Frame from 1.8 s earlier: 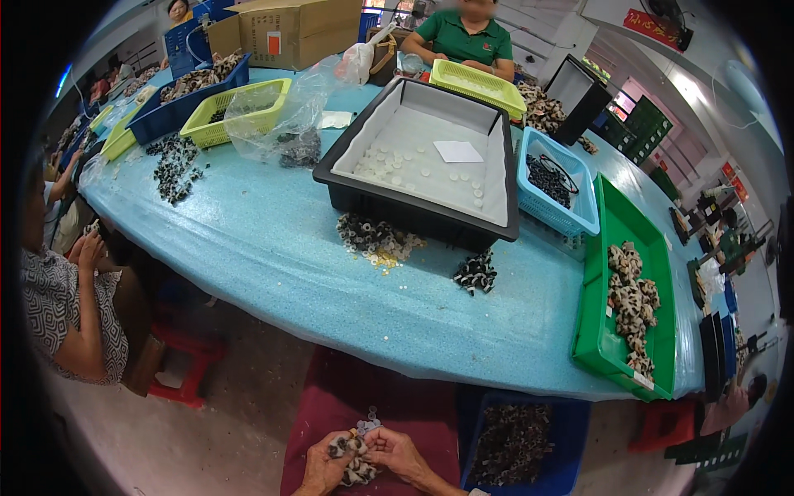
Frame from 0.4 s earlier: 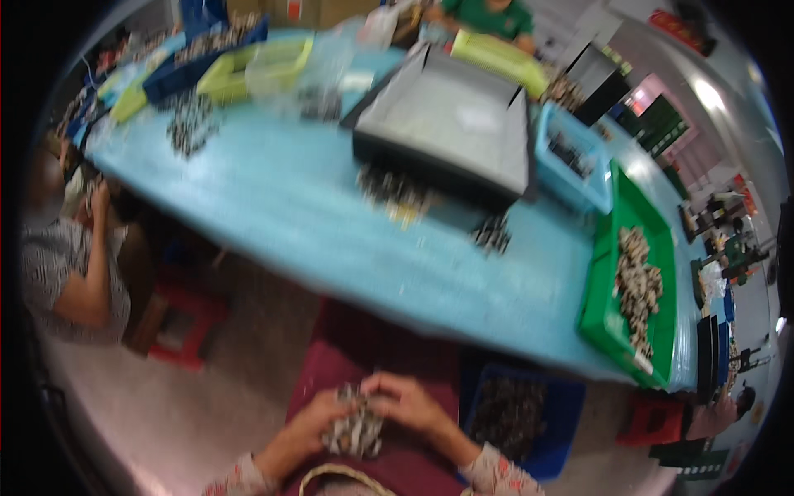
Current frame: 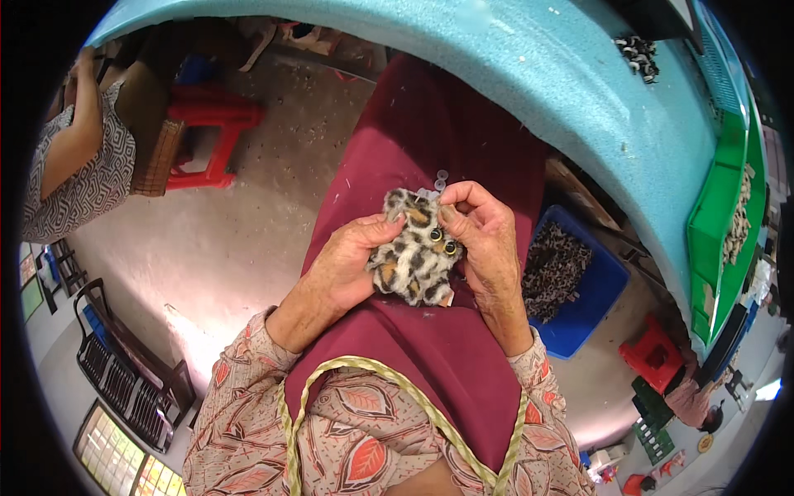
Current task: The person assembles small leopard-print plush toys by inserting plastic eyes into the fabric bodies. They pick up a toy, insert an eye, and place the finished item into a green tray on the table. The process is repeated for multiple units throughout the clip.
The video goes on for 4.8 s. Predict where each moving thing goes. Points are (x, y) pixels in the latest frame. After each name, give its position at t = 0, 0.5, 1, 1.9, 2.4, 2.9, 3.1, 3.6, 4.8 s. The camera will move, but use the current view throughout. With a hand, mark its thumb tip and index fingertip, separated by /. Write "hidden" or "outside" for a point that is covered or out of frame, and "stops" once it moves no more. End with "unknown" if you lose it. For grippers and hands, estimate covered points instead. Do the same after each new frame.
leopard-print plush toy: (416, 250) (416, 267) (422, 276) (433, 277) (425, 278) (419, 259) (419, 260) (412, 254) (419, 254)
small black plastic eye piece: hidden hidden hidden hidden hidden hidden hidden (636, 76) (447, 257)
left hand: (397, 214)/(421, 217) (405, 224)/(429, 234) (415, 234)/(433, 248) (426, 254)/(441, 253) (418, 245)/(437, 251) (406, 229)/(424, 235) (404, 228)/(421, 232) (396, 226)/(414, 228) (412, 231)/(429, 227)
right hand: (440, 210)/(440, 205) (445, 226)/(440, 222) (434, 230)/(431, 238) (447, 230)/(444, 239) (441, 228)/(437, 237) (619, 175)/(620, 165) (660, 109)/(665, 98) (638, 89)/(642, 77) (448, 268)/(451, 248)

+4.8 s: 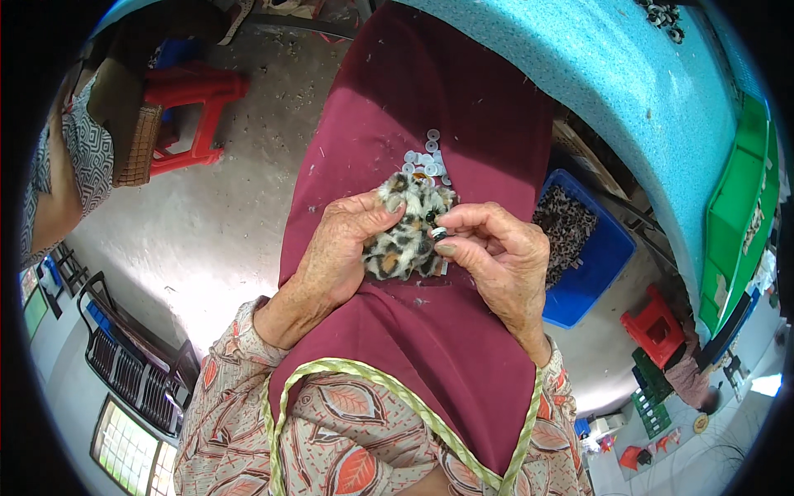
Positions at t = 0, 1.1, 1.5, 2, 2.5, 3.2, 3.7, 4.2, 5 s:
leopard-print plush toy: (407, 228) (414, 246) (423, 238) (435, 255) (422, 289) (405, 304) (394, 290) (387, 287) (395, 299)
left hand: (397, 202)/(418, 196) (411, 239)/(420, 223) (424, 274)/(417, 233) (420, 269)/(435, 242) (404, 285)/(416, 277) (385, 325)/(396, 306) (371, 326)/(377, 311) (372, 316)/(377, 306) (372, 322)/(371, 313)
right hand: (440, 244)/(443, 221) (441, 249)/(444, 233) (435, 250)/(448, 244) (473, 242)/(468, 220) (434, 291)/(434, 267) (424, 330)/(423, 323) (408, 335)/(407, 330) (420, 348)/(407, 327) (410, 342)/(407, 328)

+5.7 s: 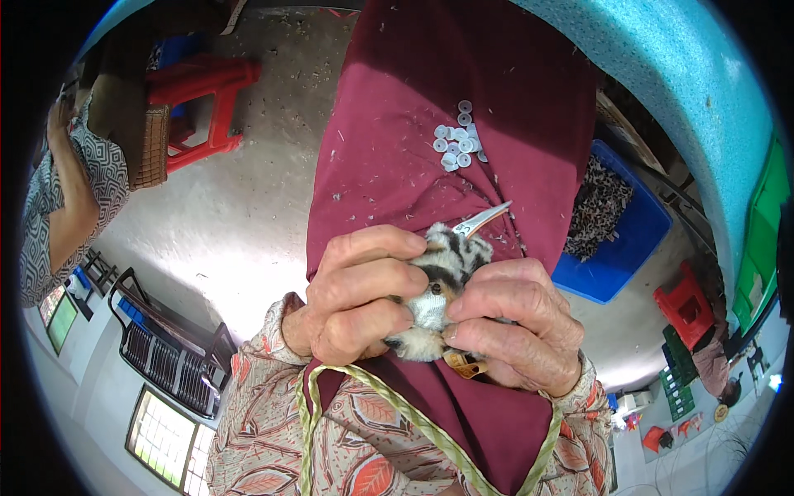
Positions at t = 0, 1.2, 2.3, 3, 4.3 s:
leopard-print plush toy: (434, 291) (442, 311) (435, 313) (430, 303) (421, 264)
translucent plastic washer: hidden (464, 164) (426, 278) (431, 273) hidden
left hand: (410, 310)/(402, 309) (428, 298)/(434, 293) (418, 312)/(425, 296) (427, 296)/(427, 264) (412, 250)/(417, 229)
right hand: (459, 336)/(459, 324) (469, 163)/(477, 152) (442, 279)/(431, 272) (443, 276)/(438, 266) (447, 264)/(452, 236)

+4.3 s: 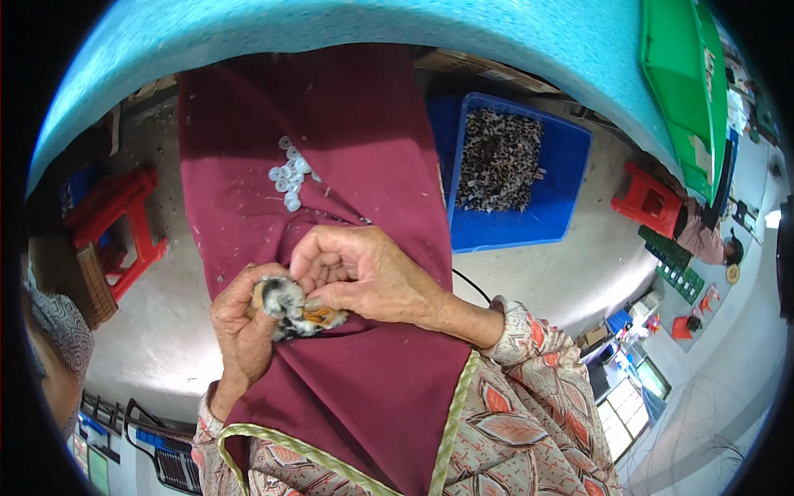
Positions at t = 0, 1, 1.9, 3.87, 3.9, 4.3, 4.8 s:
leopard-print plush toy: hidden hidden (705, 61) (306, 221) (307, 222) (298, 187) (264, 237)
left hand: (283, 299)/(284, 278) (364, 219)/(359, 202) (330, 154)/(329, 156) (300, 171)/(305, 173) (304, 177)/(306, 177) (273, 226)/(288, 129) (224, 189)/(268, 179)
right hand: (311, 300)/(302, 274) (721, 124)/(723, 117) (701, 51)/(708, 41) (324, 176)/(320, 171) (325, 174)/(322, 169) (308, 119)/(312, 122) (269, 186)/(282, 165)

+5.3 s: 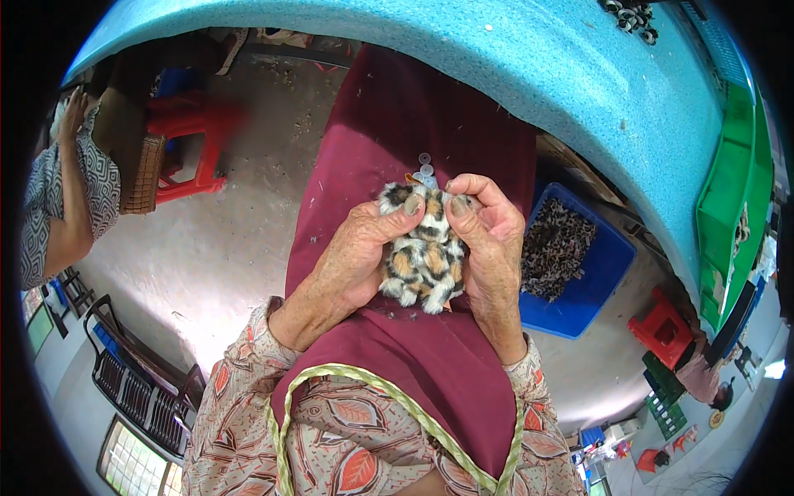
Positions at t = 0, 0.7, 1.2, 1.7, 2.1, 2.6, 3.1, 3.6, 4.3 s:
leopard-print plush toy: (422, 248) (407, 252) (400, 242) (403, 244) (403, 244) (393, 256) (399, 259) (403, 258) (417, 262)
small black plastic eye piece: hidden hidden (615, 35) (612, 30) (623, 44) (467, 250) (429, 264) (426, 256) hidden
left hand: (416, 200)/(433, 207) (415, 218)/(417, 222) (402, 205)/(410, 208) (408, 206)/(415, 212) (405, 206)/(412, 210) (397, 218)/(409, 224) (410, 221)/(418, 237) (417, 228)/(425, 234) (418, 285)/(411, 260)
right hand: (448, 199)/(449, 186) (632, 54)/(645, 54) (619, 45)/(626, 39) (592, 26)/(616, 32) (618, 48)/(624, 44) (469, 260)/(468, 237) (429, 271)/(431, 252) (427, 263)/(430, 245) (422, 269)/(429, 266)

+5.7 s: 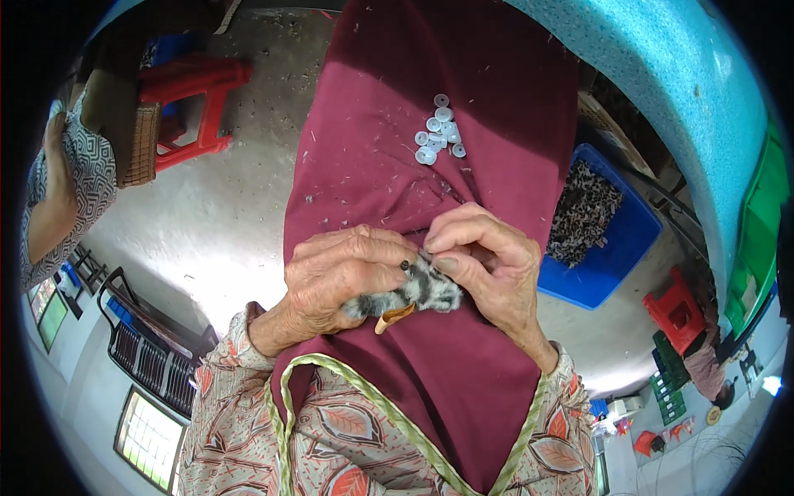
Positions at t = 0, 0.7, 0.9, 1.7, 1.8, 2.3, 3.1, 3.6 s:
leopard-print plush toy: (412, 290) (414, 284) (412, 284) (403, 288) (401, 287) (396, 281) (401, 259) (403, 263)
translucent plastic washer: (426, 156) (426, 156) (427, 162) (399, 236) (402, 241) (399, 249) hidden hidden
left hand: (406, 295)/(401, 273) (396, 285)/(407, 273) (397, 285)/(404, 272) (405, 295)/(407, 276) (404, 293)/(405, 274) (409, 278)/(397, 255) (406, 265)/(404, 228) (418, 285)/(413, 244)
right hand: (435, 259)/(433, 250) (434, 163)/(439, 147) (433, 160)/(439, 148) (413, 238)/(405, 213) (414, 243)/(405, 213) (418, 252)/(413, 223) (410, 267)/(428, 226) (415, 263)/(415, 242)

